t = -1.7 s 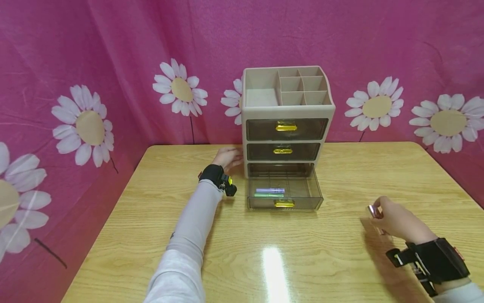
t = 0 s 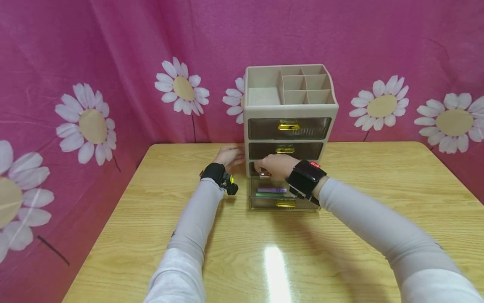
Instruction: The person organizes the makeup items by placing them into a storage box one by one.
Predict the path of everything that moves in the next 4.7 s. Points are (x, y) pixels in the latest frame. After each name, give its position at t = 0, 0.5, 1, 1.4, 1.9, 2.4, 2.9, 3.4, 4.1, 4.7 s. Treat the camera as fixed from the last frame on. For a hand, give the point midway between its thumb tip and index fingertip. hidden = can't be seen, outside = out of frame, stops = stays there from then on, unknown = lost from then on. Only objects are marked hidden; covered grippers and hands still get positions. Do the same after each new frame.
right hand: (269, 173) (268, 177) (268, 179) (266, 180) (264, 179) (275, 182) (285, 202) (289, 205) (289, 202) (289, 198)

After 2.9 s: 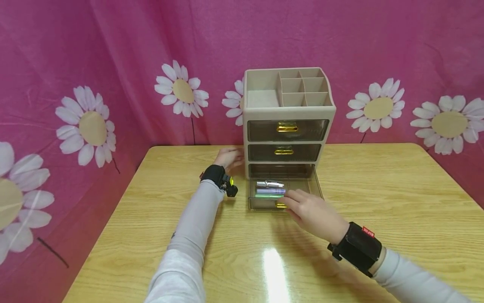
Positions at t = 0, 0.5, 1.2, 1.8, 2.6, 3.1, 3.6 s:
translucent drawer with gold handle: (285, 195) (285, 195) (285, 194) (286, 191) (283, 176) (281, 171) (282, 171)
right hand: (284, 203) (288, 205) (288, 203) (288, 199) (283, 178) (280, 172) (280, 172)

